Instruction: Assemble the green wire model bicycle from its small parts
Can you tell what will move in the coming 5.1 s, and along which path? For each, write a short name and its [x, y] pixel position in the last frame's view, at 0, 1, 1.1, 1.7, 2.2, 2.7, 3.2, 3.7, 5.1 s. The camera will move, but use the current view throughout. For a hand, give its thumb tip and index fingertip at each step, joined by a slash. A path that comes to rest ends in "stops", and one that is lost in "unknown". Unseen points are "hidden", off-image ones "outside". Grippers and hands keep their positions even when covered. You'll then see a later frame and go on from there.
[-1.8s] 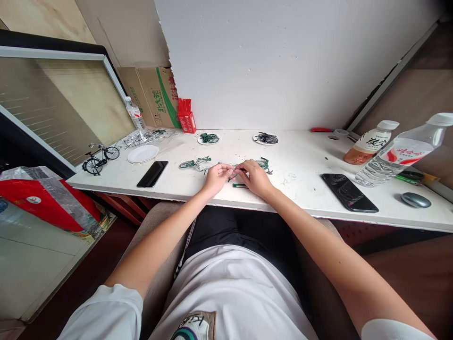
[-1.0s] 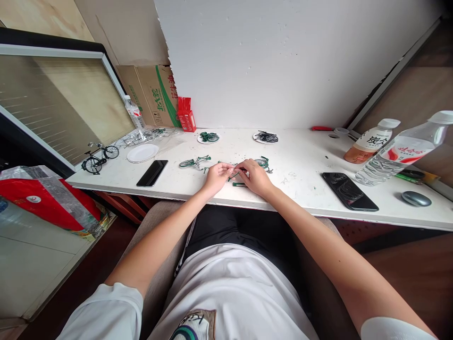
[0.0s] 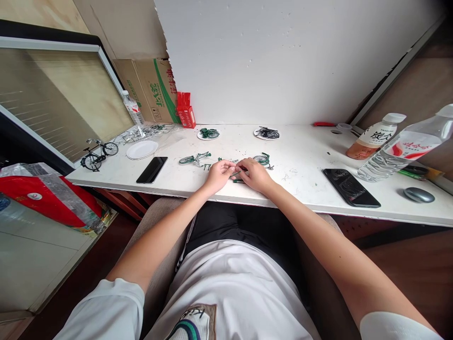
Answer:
right hand: [239, 169]/[236, 170] [237, 170]/[237, 174] [237, 170]/[238, 175] [237, 170]/[238, 176] [237, 170]/[238, 176] [237, 170]/[238, 176] [237, 170]/[238, 176] [237, 170]/[238, 176] [249, 165]/[249, 171]

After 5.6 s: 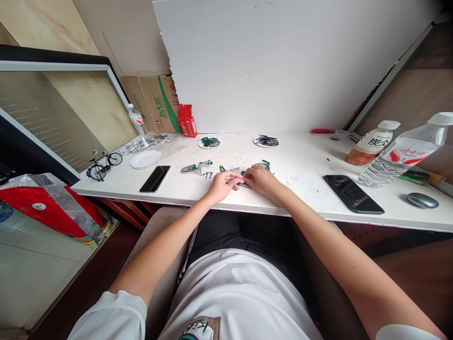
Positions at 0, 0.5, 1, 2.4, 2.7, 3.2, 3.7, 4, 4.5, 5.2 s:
small thin screwdriver: hidden hidden [243, 167] [244, 170] [244, 170] [248, 166] [248, 167] [249, 166] [248, 166] [252, 170]
small green wire bicycle part: [242, 178] [241, 177] [228, 172] [234, 174] stops
left hand: [242, 178]/[242, 178] [242, 177]/[241, 178] [226, 167]/[230, 169] [237, 174]/[233, 170] [237, 173]/[234, 170] [240, 177]/[237, 170] [240, 179]/[237, 171] [241, 178]/[238, 172] [236, 172]/[234, 170] [237, 173]/[234, 171]
right hand: [243, 178]/[247, 181] [250, 173]/[248, 175] [246, 167]/[244, 176] [248, 169]/[242, 170] [248, 168]/[245, 172] [238, 174]/[247, 173] [236, 174]/[249, 176] [238, 172]/[252, 174] [253, 164]/[246, 167] [245, 168]/[242, 169]

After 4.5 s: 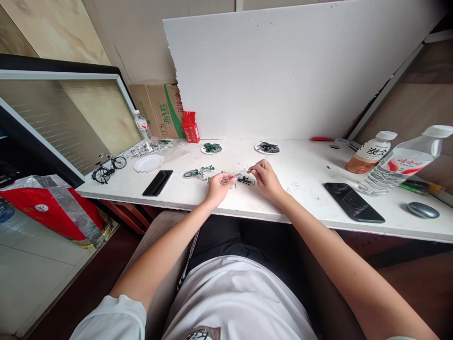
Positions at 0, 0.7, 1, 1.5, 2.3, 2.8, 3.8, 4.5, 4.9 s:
right hand: [254, 170]/[247, 173] [246, 174]/[243, 175] [246, 174]/[243, 175] [246, 173]/[244, 175] [248, 173]/[245, 176] [247, 174]/[245, 177] [244, 176]/[247, 180] stops

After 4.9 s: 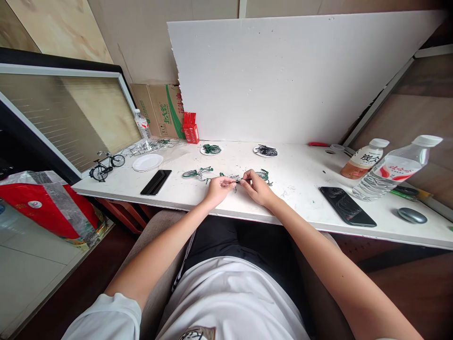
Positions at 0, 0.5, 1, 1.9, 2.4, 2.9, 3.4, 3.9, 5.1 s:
green model bicycle frame with wheel: [197, 173] [197, 173] [197, 173] [197, 173] [199, 170] [204, 168] [228, 171] [231, 168] [204, 166]
small thin screwdriver: [248, 180] [248, 182] [248, 181] [248, 182] [249, 181] [250, 180] [261, 170] [269, 166] [244, 177]
small green wire bicycle part: [236, 185] [237, 186] [237, 185] [236, 187] [237, 183] [237, 182] [239, 175] [247, 168] [223, 185]
left hand: [237, 184]/[236, 181] [238, 186]/[237, 183] [237, 186]/[237, 183] [240, 184]/[238, 182] [207, 174]/[208, 167] [208, 169]/[211, 166] [227, 166]/[224, 163] [228, 169]/[226, 167] [202, 166]/[203, 165]
right hand: [242, 180]/[244, 181] [242, 178]/[249, 187] [242, 179]/[249, 186] [238, 185]/[251, 183] [239, 182]/[250, 183] [239, 180]/[251, 182] [242, 174]/[255, 179] [250, 167]/[261, 174] [226, 182]/[240, 182]

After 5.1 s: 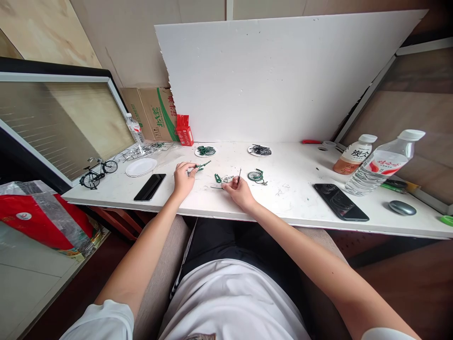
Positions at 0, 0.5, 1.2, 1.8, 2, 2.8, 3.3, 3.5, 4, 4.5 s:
green model bicycle frame with wheel: [198, 168] [218, 170] [229, 171] [228, 171] [227, 167] [221, 162] stops
small thin screwdriver: [239, 178] [256, 169] [258, 172] [255, 171] [257, 170] [250, 172] stops
small green wire bicycle part: [218, 187] [234, 171] hidden hidden hidden hidden hidden hidden hidden hidden
left hand: [196, 168]/[197, 167] [208, 176]/[219, 179] [221, 178]/[221, 176] [234, 180]/[235, 180] [232, 180]/[231, 180] [225, 175]/[224, 173] stops
right hand: [220, 184]/[235, 183] [238, 170]/[248, 174] [238, 172]/[252, 176] [237, 173]/[249, 177] [238, 173]/[250, 176] [235, 176]/[244, 178] stops

